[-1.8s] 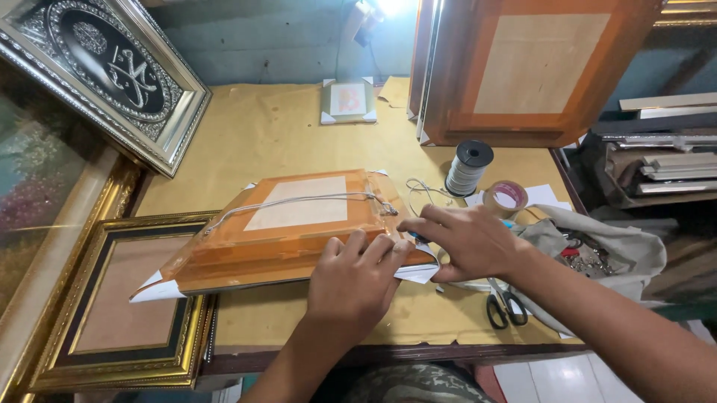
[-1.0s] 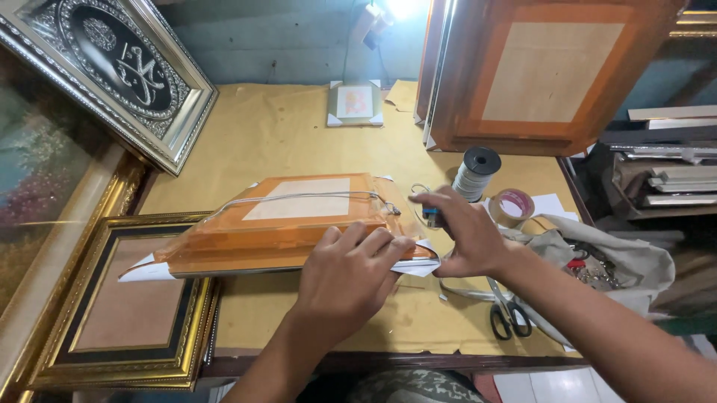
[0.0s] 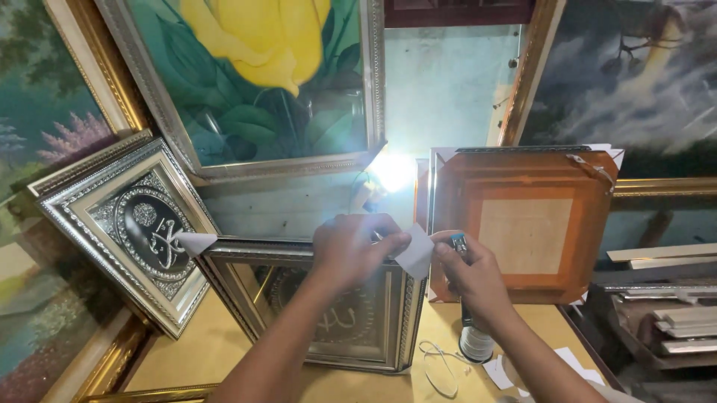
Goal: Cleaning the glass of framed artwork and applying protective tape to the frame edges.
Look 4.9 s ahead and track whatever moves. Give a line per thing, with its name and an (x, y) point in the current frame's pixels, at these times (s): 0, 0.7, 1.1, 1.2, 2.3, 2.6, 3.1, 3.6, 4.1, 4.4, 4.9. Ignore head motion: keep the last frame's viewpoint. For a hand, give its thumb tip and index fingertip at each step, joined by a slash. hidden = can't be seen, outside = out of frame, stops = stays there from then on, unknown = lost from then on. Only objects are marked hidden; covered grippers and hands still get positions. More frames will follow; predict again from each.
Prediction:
silver calligraphy frame with white corner protectors: (316, 305) (320, 287) (307, 297) (305, 305) (288, 398) (288, 397) (285, 393) (285, 391) (283, 390) stops
small blue and metal stapler: (458, 244) (429, 232) (437, 246) (441, 257) outside outside (409, 401) outside (403, 398) outside outside
left hand: (402, 237)/(400, 238) (407, 212)/(397, 206) (404, 242)/(401, 238) (404, 261)/(404, 249) outside outside outside outside outside outside outside/(382, 392)
right hand: (433, 244)/(429, 237) (410, 234)/(412, 218) (411, 247)/(420, 242) (412, 261)/(420, 253) outside outside outside/(389, 394) outside outside/(379, 385) outside/(371, 395) outside/(378, 402)

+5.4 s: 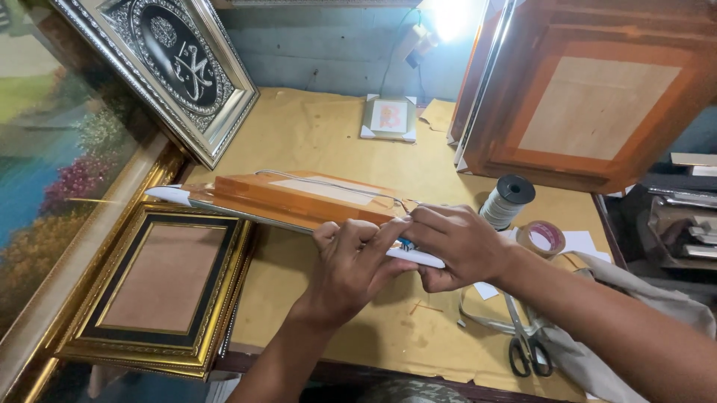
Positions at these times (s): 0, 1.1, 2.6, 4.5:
silver calligraphy frame with white corner protectors: (305, 204) (296, 138) (331, 197) hidden
small blue and metal stapler: (406, 243) hidden (442, 274) (479, 310)
grey wiping cloth: (574, 287) (574, 287) (574, 287) (574, 262)
left hand: (415, 269)/(407, 222) (322, 128)/(272, 96) (229, 223)/(218, 202) unknown
right hand: (416, 266)/(403, 238) (393, 116)/(397, 106) (461, 227)/(458, 236) (586, 243)/(591, 253)

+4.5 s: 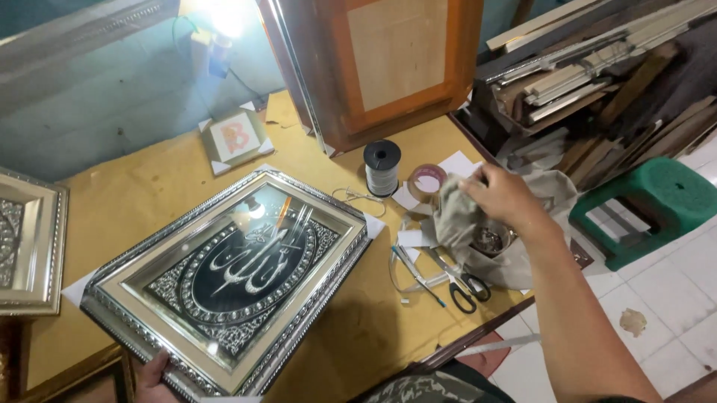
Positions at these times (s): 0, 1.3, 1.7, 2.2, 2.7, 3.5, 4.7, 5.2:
silver calligraphy frame with white corner protectors: hidden (199, 341) (159, 371) (143, 391) (149, 397) (195, 366) (191, 367) (181, 382)
grey wiping cloth: (459, 215) (134, 386) (234, 270) (168, 300) outside (262, 360) outside (175, 322)
right hand: (460, 188)/(470, 192) outside/(113, 380) (219, 286)/(220, 260) (148, 322)/(161, 282) outside outside/(243, 361) outside (150, 350)/(164, 302)

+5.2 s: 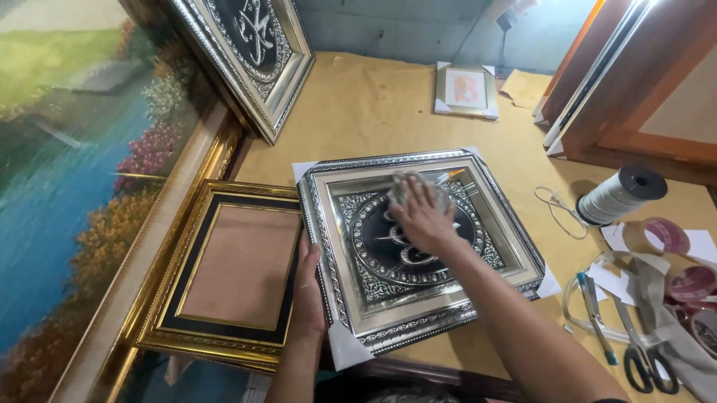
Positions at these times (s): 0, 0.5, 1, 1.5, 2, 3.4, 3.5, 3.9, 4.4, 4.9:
silver calligraphy frame with white corner protectors: (414, 241) (420, 231) (426, 228) (428, 232) (421, 226) (430, 223) (424, 233) (422, 223) (433, 227) (435, 223)
grey wiping cloth: (417, 195) (367, 238) (356, 229) (355, 167) (489, 175) (437, 225) (387, 259) (536, 264) (472, 275) (436, 278)
left hand: (314, 244)/(309, 221) (293, 218)/(321, 193) (286, 219)/(311, 204) (302, 222)/(319, 199) (337, 213)/(313, 194) (338, 211)/(324, 189) (332, 205)/(326, 186) (327, 207)/(322, 189) (337, 203)/(332, 185) (315, 198)/(320, 192)
right hand: (387, 202)/(401, 176) (340, 265)/(352, 220) (321, 262)/(332, 220) (331, 183)/(333, 156) (458, 164)/(474, 159) (406, 235)/(415, 210) (366, 279)/(367, 243) (501, 270)/(510, 254) (443, 296)/(449, 268) (408, 312)/(412, 273)

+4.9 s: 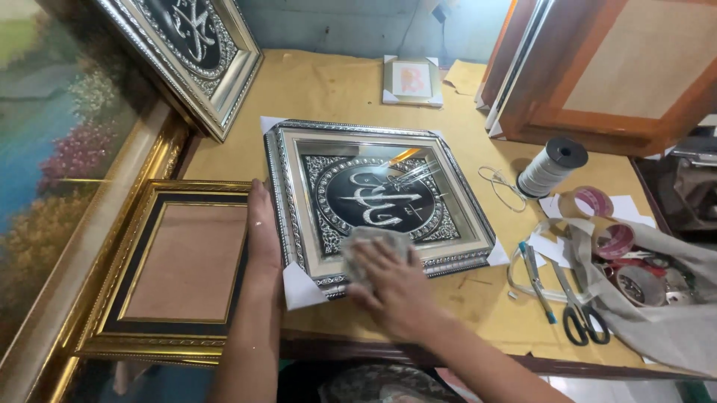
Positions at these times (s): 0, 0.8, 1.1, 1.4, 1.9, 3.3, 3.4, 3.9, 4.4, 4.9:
silver calligraphy frame with white corner protectors: (375, 201) (367, 199) (367, 198) (365, 206) (388, 201) (420, 116) (422, 93) (445, 49) (407, 70) (422, 46)
grey wiping cloth: (375, 252) (436, 178) (335, 210) (355, 163) (364, 211) hidden hidden hidden hidden hidden
left hand: (249, 182)/(261, 179) (260, 183)/(268, 165) (249, 185)/(260, 165) (270, 193)/(260, 190) (307, 188)/(272, 180) (316, 164)/(307, 173) (330, 166)/(322, 176) outside outside/(304, 4) (294, 47)/(263, 57)
right hand: (348, 286)/(354, 250) (408, 172)/(421, 165) (301, 235)/(311, 204) (327, 171)/(338, 155) (332, 234)/(347, 196) outside/(584, 0) outside outside outside outside

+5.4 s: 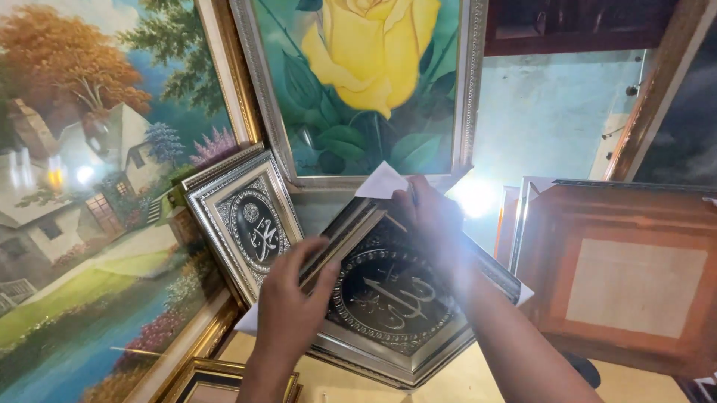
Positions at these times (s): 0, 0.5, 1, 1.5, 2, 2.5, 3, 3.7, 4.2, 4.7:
silver calligraphy frame with white corner protectors: (387, 291) (349, 305) (355, 310) (375, 343) (368, 374) (369, 377) (371, 380) (354, 388) (329, 390) (337, 383)
grey wiping cloth: hidden (466, 258) (493, 258) (509, 349) (444, 348) (453, 380) (392, 396) (310, 398) (379, 320) (438, 372)
left hand: (342, 273)/(333, 250) (293, 256)/(266, 254) (222, 281)/(240, 276) (275, 326)/(260, 315) (296, 398)/(280, 374) outside/(284, 371) (300, 400)/(281, 371) (263, 390)/(278, 366) (248, 387)/(259, 361) (253, 388)/(255, 363)
right hand: (402, 188)/(406, 203) (464, 249)/(455, 254) (524, 252)/(498, 250) (523, 334)/(517, 342) (458, 350)/(461, 352) outside/(446, 387) outside outside/(290, 397) (343, 319)/(348, 316) (413, 366)/(417, 354)

